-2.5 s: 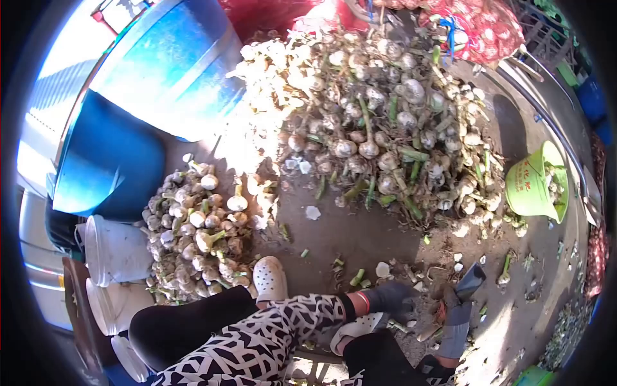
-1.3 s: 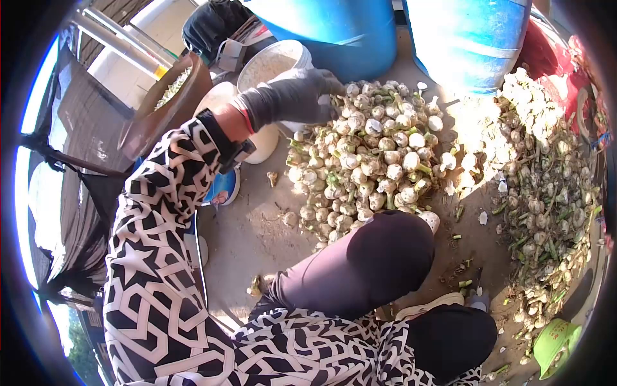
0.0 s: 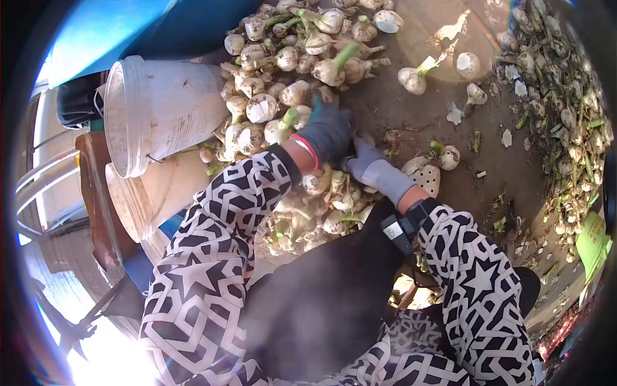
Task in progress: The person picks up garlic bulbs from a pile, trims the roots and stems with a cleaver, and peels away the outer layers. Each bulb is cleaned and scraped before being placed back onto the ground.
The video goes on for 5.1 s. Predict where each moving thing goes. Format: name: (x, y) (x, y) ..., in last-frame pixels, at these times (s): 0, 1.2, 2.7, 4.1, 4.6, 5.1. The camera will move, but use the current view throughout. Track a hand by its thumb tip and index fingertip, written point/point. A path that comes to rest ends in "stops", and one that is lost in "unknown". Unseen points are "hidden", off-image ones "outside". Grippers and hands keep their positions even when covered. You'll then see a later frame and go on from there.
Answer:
cleaver: hidden hidden (534, 249) hidden hidden (603, 193)
left hand: (345, 150)/(345, 134) (394, 52)/(401, 38) (382, 161)/(382, 148) (578, 97)/(566, 69) (561, 105)/(554, 92) (537, 185)/(540, 168)
right hand: (343, 162)/(358, 142) (464, 72)/(477, 58) (542, 311)/(548, 300) unknown

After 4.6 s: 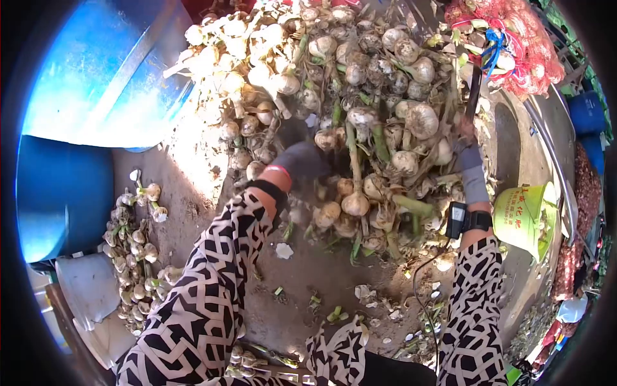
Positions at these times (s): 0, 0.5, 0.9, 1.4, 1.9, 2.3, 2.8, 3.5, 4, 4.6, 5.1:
cleaver: (472, 98) (366, 281) (425, 368) (366, 353) outside outside (423, 385) (394, 355) (338, 383) (403, 370) outside
garlic bulb: hidden hidden (271, 308) (292, 333) (322, 362) (369, 369) outside hidden hidden hidden hidden
garlic bulb: hidden hidden hidden hidden hidden hidden hidden (282, 314) (318, 347) (372, 382) outside
left hand: (331, 171)/(324, 159) (319, 285)/(317, 266) (276, 322)/(263, 298) (303, 319)/(286, 302) (332, 376)/(323, 350) outside/(370, 359) outside/(386, 369) (241, 329)/(222, 315) (329, 359)/(312, 334) outside/(370, 365) outside/(369, 372)
right hand: (441, 142)/(447, 142) (376, 276)/(384, 260) (412, 326)/(421, 314) (367, 330)/(368, 320) (358, 370)/(360, 366) (380, 379)/(390, 372) (389, 370)/(385, 367) (381, 336)/(379, 331) (347, 357)/(349, 352) (377, 359)/(372, 357) (388, 369)/(391, 367)

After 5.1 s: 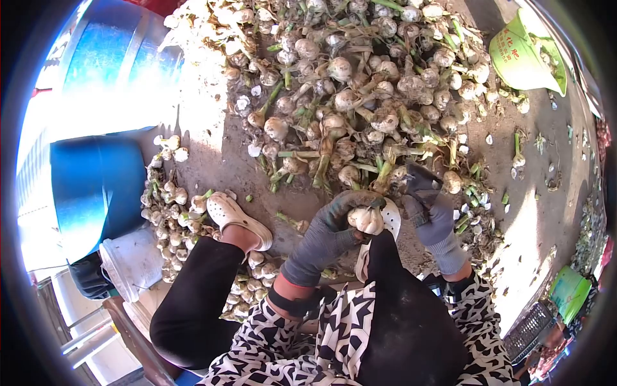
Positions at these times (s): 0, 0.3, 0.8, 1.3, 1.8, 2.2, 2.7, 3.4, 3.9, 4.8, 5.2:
cleaver: (421, 183) (432, 178) (453, 168) hidden (415, 165) (324, 200) (367, 220) (413, 184) (413, 166) (363, 174) (401, 171)
garlic bulb: (365, 220) (368, 223) (385, 229) hidden hidden hidden hidden hidden hidden hidden hidden
garlic bulb: (292, 165) (292, 165) (292, 165) (291, 163) (290, 161) (303, 189) (358, 200) (361, 218) hidden hidden hidden
garlic bulb: hidden hidden hidden hidden hidden hidden (303, 226) (303, 226) (303, 226) (365, 219) (370, 209)
left hand: (369, 236)/(373, 197) (368, 238)/(376, 204) (368, 235)/(390, 207) (303, 175)/(292, 155) (304, 176)/(283, 156) (306, 210)/(303, 176) (374, 228)/(357, 190) (378, 226)/(366, 202) (285, 241)/(279, 217) (377, 256)/(370, 205) (380, 237)/(367, 189)
right hand: (407, 201)/(409, 195) (410, 200)/(412, 193) (431, 210)/(422, 204) (569, 80)/(569, 83) (404, 190)/(404, 189) (349, 203)/(353, 191) (385, 214)/(384, 193) (399, 206)/(399, 203) (407, 193)/(406, 190) (392, 197)/(395, 190) (391, 204)/(385, 202)

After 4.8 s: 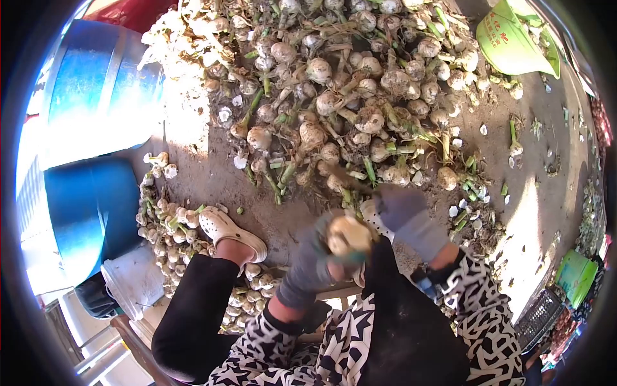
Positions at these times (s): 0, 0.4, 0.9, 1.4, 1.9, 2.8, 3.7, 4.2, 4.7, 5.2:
cleaver: (349, 180) (388, 176) (402, 171) (349, 158) (332, 213) (386, 203) (292, 200) (319, 213) (351, 193) (372, 171)
garlic bulb: (347, 236) (352, 224) hidden hidden hidden hidden hidden hidden hidden hidden
garlic bulb: (312, 134) (312, 134) (312, 134) (313, 144) (326, 190) (316, 238) hidden hidden hidden hidden
garlic bulb: hidden hidden hidden hidden hidden (334, 190) (292, 185) (315, 195) (333, 210) (337, 212)
left hand: (363, 274)/(355, 217) (367, 251)/(351, 200) (189, 254)/(176, 235) (315, 162)/(302, 139) (348, 229)/(317, 175) (304, 252)/(312, 218) (302, 196)/(281, 173) (330, 217)/(318, 191) (336, 232)/(328, 192) (338, 233)/(338, 198)
right hand: (382, 202)/(385, 194) (379, 213)/(372, 211) (397, 196)/(395, 192) (364, 173)/(366, 162) (371, 217)/(369, 196) (394, 200)/(393, 193) (329, 196)/(327, 186) (358, 203)/(353, 188) (361, 217)/(358, 209) (371, 202)/(367, 195)

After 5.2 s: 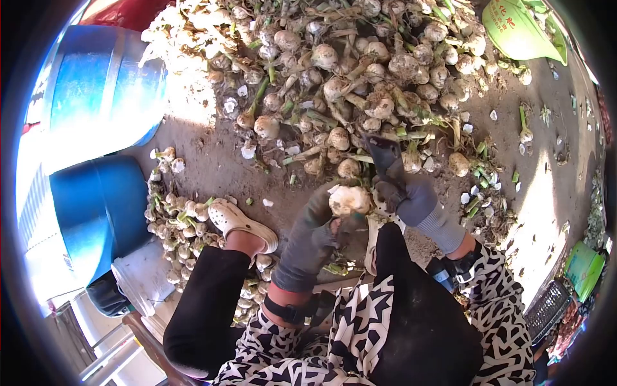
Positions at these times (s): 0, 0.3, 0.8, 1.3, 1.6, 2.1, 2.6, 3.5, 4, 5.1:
cleaver: (384, 156) (375, 166) (409, 154) (341, 187) (320, 204) (355, 208) (376, 167) (389, 147) (343, 197) (414, 155)
garlic bulb: (349, 200) (346, 213) hidden hidden hidden hidden hidden hidden hidden hidden
garlic bulb: (313, 167) (313, 167) (313, 167) (306, 181) (307, 186) (338, 191) (341, 204) hidden hidden hidden
garlic bulb: (338, 138) (338, 138) (338, 138) (338, 138) (338, 138) (338, 138) (338, 138) (337, 144) (335, 175) hidden
left hand: (351, 221)/(350, 184) (354, 229)/(349, 196) (234, 217)/(217, 200) (316, 193)/(302, 165) (327, 220)/(310, 174) (356, 223)/(338, 184) (361, 216)/(348, 185) (344, 155)/(327, 133) (352, 206)/(333, 170) (216, 204)/(207, 194)
right hand: (384, 189)/(379, 182) (376, 199)/(368, 188) (400, 180)/(400, 182) (365, 193)/(364, 183) (363, 193)/(356, 178) (385, 185)/(380, 174) (378, 199)/(372, 189) (389, 175)/(393, 169) (376, 194)/(375, 175) (405, 182)/(407, 180)

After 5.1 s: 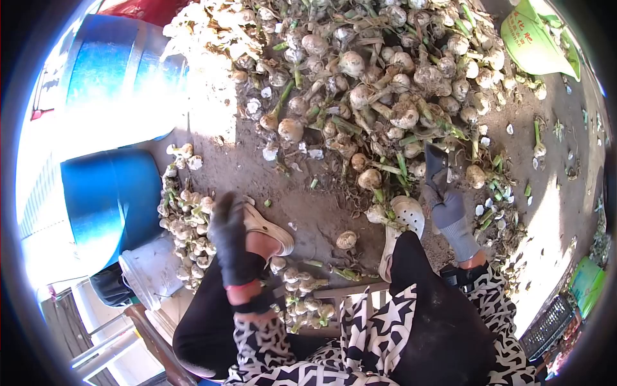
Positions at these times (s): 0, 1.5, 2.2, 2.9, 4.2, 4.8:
cleaver: (436, 166) (413, 163) (409, 172) (365, 221) (446, 165) (388, 194)
garlic bulb: (346, 239) hidden (346, 239) (364, 199) (199, 227) hidden
left hand: (238, 204)/(229, 194) (383, 226)/(374, 184) (339, 244)/(320, 232) (378, 219)/(362, 187) (222, 233)/(207, 219) (380, 203)/(363, 172)
right hand: (426, 192)/(428, 190) (399, 206)/(393, 200) (412, 198)/(410, 190) (402, 212)/(399, 200) (440, 189)/(442, 187) (408, 203)/(410, 195)

